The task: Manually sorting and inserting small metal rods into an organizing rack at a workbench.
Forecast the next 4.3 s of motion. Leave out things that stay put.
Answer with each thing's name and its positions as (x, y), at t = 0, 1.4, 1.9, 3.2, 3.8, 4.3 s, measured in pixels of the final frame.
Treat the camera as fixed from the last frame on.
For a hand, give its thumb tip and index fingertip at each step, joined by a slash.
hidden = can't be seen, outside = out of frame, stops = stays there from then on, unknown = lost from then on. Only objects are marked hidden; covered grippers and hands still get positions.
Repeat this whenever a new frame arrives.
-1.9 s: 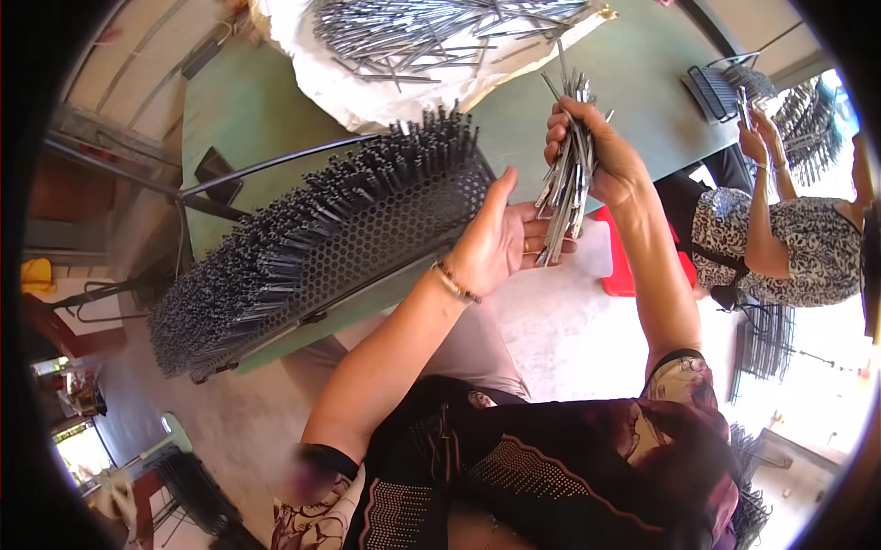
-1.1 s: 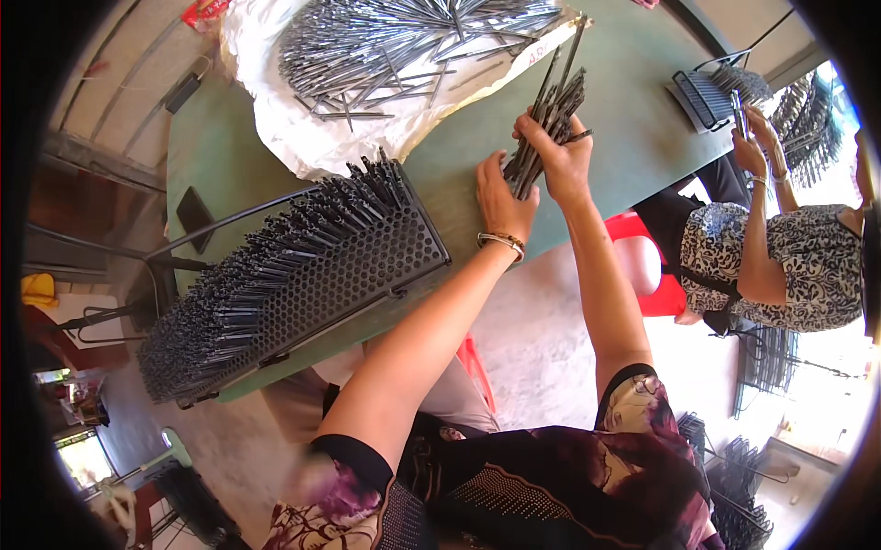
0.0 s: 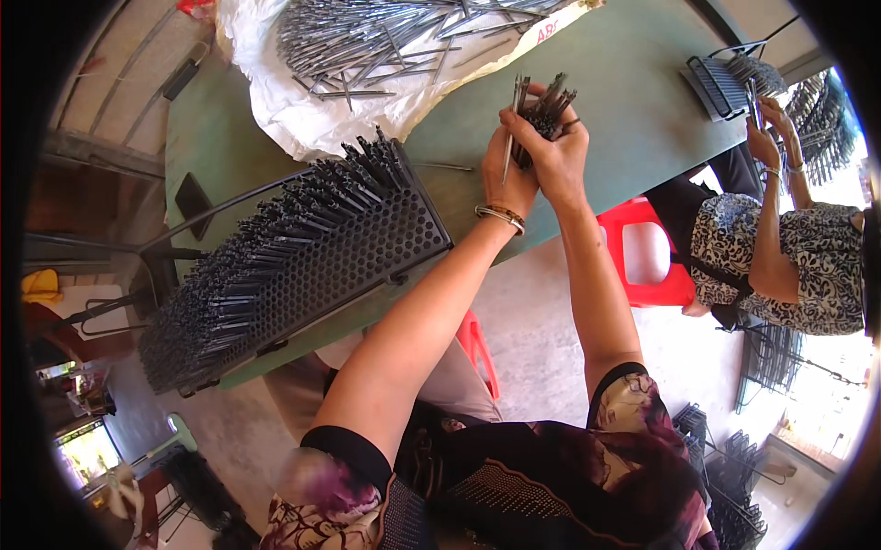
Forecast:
bundle of thin metal rods: (540, 117) (522, 131) (481, 257) (281, 385) (301, 384) (317, 368)
single metal rod: hidden (450, 176) (450, 176) (309, 416) (296, 384) (237, 271)
left hand: (541, 146)/(526, 130) (546, 158)/(537, 148) (511, 305)/(511, 296) (299, 394)/(308, 384) (318, 393)/(328, 387) (336, 384)/(348, 375)
right hand: (509, 119)/(525, 92) (557, 76)/(512, 88) (468, 159)/(480, 139) (316, 397)/(315, 391) (307, 353)/(301, 325) (284, 236)/(275, 172)

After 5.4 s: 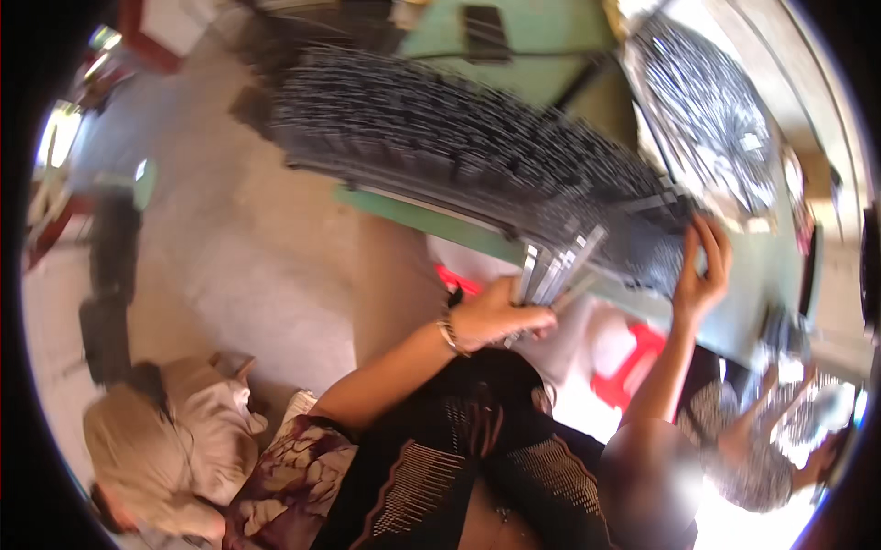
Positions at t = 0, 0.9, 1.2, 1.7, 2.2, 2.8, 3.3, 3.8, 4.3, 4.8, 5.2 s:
bundle of thin metal rods: (548, 279) (562, 280) (564, 261) (564, 280) (567, 299) (582, 303) (571, 304) (561, 308) (564, 286) (554, 283) (556, 298)
black perforated rack of rods: (489, 165) (489, 165) (484, 152) (467, 159) (467, 177) (532, 176) stops
single metal rod: hidden hidden hidden hidden hidden hidden hidden (595, 301) (663, 296) (602, 272) (592, 294)
left hand: (551, 317)/(553, 308) (557, 320)/(562, 305) (553, 307)/(562, 291) (550, 315)/(558, 299) (557, 325)/(558, 305) (580, 334)/(588, 321) (582, 338)/(585, 326) (577, 337)/(580, 317) (577, 311)/(586, 299) (571, 297)/(575, 289) (572, 322)/(578, 300)
right hand: (693, 232)/(696, 217) (746, 285)/(749, 277) (711, 250)/(699, 247) (715, 248)/(701, 242) (702, 266)/(693, 258) (522, 364)/(517, 369) (551, 344)/(549, 347) (619, 296)/(603, 282) (661, 309)/(672, 297) (590, 329)/(591, 310) (614, 276)/(599, 267)

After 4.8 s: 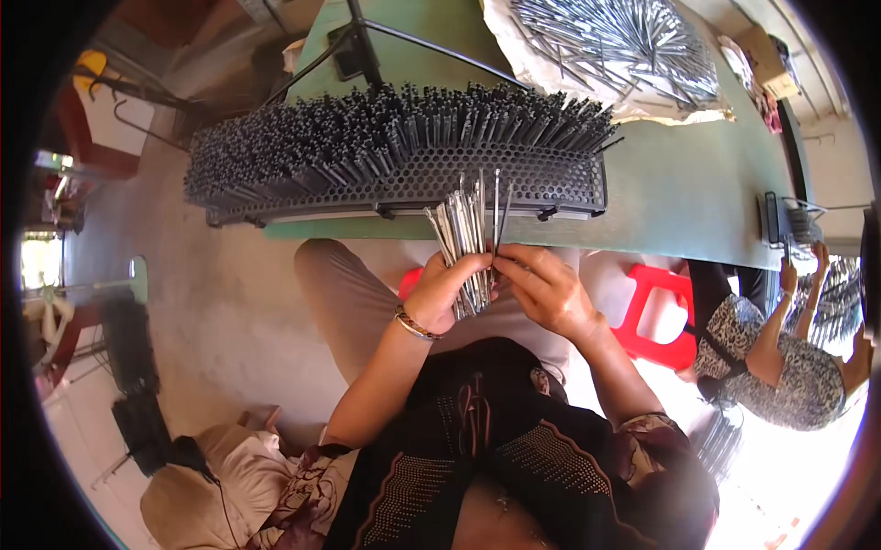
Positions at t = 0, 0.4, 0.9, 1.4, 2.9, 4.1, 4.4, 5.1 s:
single metal rod: (504, 220) (506, 246) (541, 187) (505, 108) hidden hidden hidden hidden
few thin metal rods: hidden hidden hidden hidden hidden (506, 236) (546, 122) hidden
left hand: (485, 256)/(493, 247) (491, 281)/(499, 258) (483, 242)/(496, 237) (484, 254)/(495, 241) (492, 264)/(493, 244) (492, 259)/(493, 247) (502, 258)/(504, 245) (492, 260)/(500, 243)
right hand: (516, 282)/(503, 262) (518, 220)/(508, 216) (552, 155)/(546, 153) (508, 107)/(515, 97) (492, 117)/(491, 96) (515, 201)/(507, 189) (562, 115)/(561, 95) (519, 126)/(516, 100)

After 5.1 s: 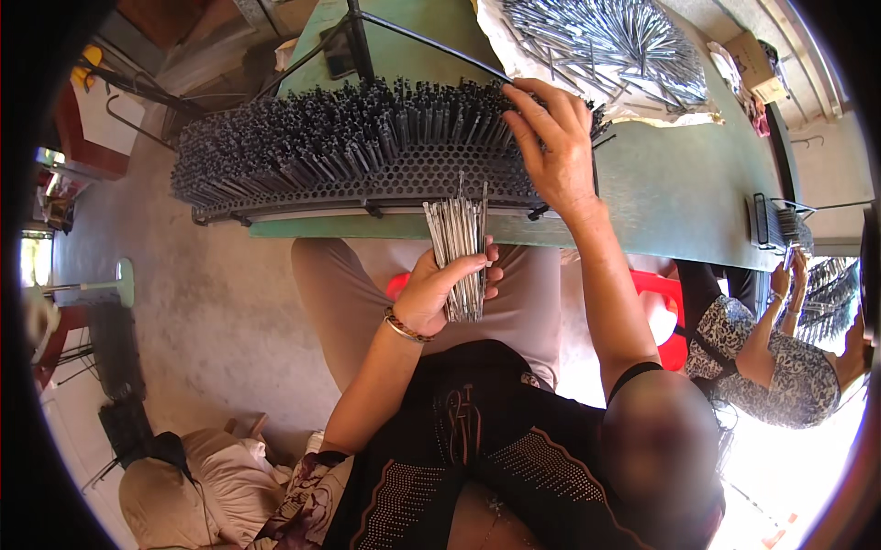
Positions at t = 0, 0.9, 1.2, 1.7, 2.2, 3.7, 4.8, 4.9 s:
bundle of thin metal rods: (458, 254) (461, 259) (459, 256) (476, 269) (471, 261) (476, 240) stops
few thin metal rods: hidden (542, 197) (495, 246) hidden hidden hidden hidden hidden
few thin metal rods: hidden hidden hidden hidden (505, 263) hidden (528, 226) (543, 216)
left hand: (482, 258)/(489, 241) (480, 260)/(492, 243) (480, 259)/(495, 245) (495, 274)/(510, 260) (496, 267)/(508, 250) (503, 244)/(505, 236) stops
right hand: (511, 121)/(509, 95) (565, 183)/(558, 172) (509, 319)/(491, 304) (503, 232)/(496, 238) (510, 229)/(507, 235) (544, 113)/(553, 88) (537, 201)/(531, 198) (558, 187)/(548, 179)

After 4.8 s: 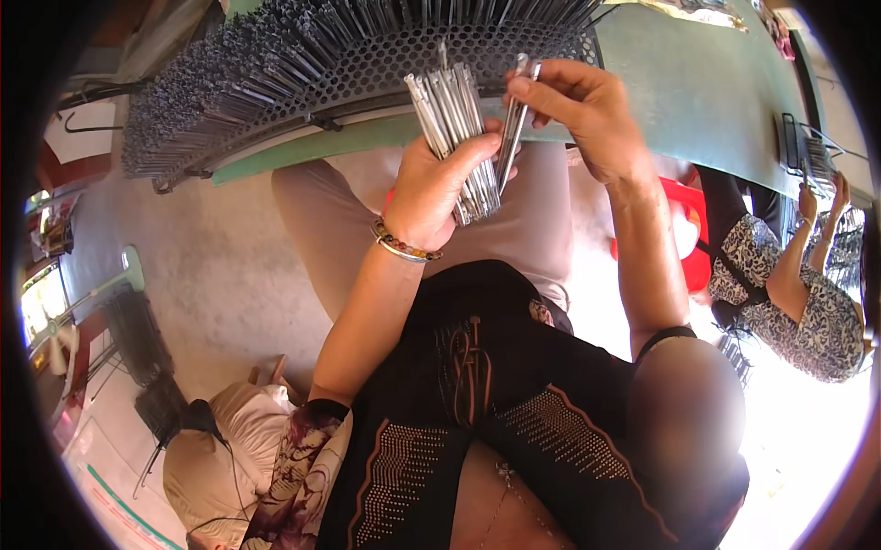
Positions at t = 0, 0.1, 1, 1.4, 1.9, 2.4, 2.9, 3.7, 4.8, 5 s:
bundle of thin metal rods: (453, 137) (451, 139) (465, 140) (464, 144) (470, 150) (490, 162) (474, 159) (453, 95) (483, 148) (480, 145)
few thin metal rods: (515, 117) (533, 102) (540, 1) hidden hidden hidden hidden hidden hidden hidden
single metal rod: hidden hidden hidden hidden hidden (565, 42) (587, 12) hidden hidden hidden
left hand: (493, 138)/(500, 126) (487, 139)/(492, 130) (495, 140)/(496, 137) (493, 148)/(491, 138) (499, 164)/(498, 149) (520, 164)/(530, 156) (500, 138)/(510, 131) (506, 97)/(485, 64) (507, 173)/(512, 155) (509, 175)/(508, 156)
right hand: (523, 85)/(516, 83) (548, 65)/(536, 58) outside outside (535, 19)/(530, 11) outside outside (583, 100)/(516, 81) (535, 116)/(527, 106) (537, 120)/(531, 100)

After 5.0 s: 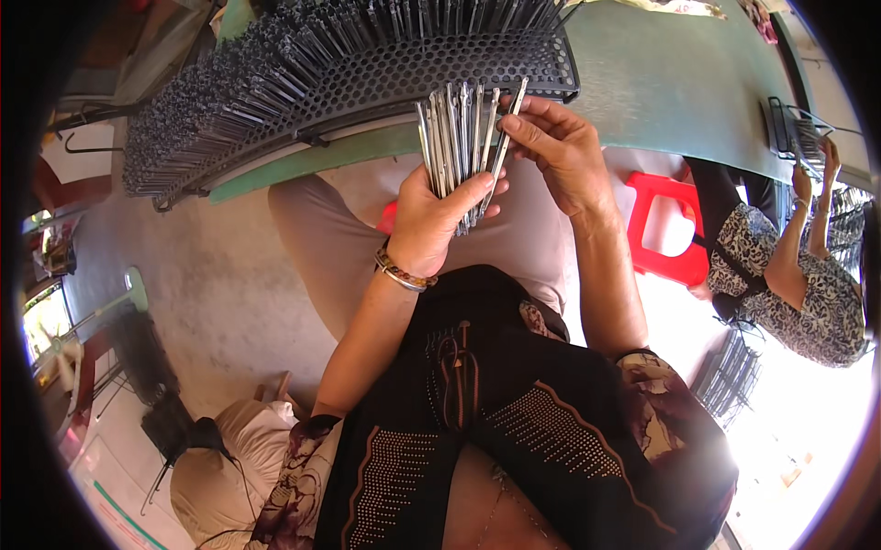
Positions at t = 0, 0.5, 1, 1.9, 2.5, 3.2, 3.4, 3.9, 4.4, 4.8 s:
bundle of thin metal rods: (458, 151) (447, 149) (449, 143) (446, 134) (435, 137) (455, 151) (465, 147) (459, 128) (459, 134) (458, 138)
single metal rod: (507, 137) (509, 137) (567, 47) hidden hidden hidden hidden hidden hidden hidden
few thin metal rods: hidden hidden hidden hidden hidden hidden (494, 150) (574, 9) (566, 5) (540, 12)
left hand: (487, 178)/(487, 160) (478, 166)/(482, 154) (477, 169)/(483, 156) (465, 148)/(481, 140) (456, 147)/(473, 141) (474, 171)/(483, 154) (483, 172)/(491, 151) (487, 143)/(497, 136) (481, 146)/(492, 141) (481, 152)/(489, 147)
right hand: (512, 123)/(506, 104) (512, 121)/(513, 90) (588, 23)/outside (527, 50)/(516, 16) (514, 185)/(502, 167) (502, 90)/(497, 78) (497, 109)/(494, 102) outside outside (553, 3)/outside

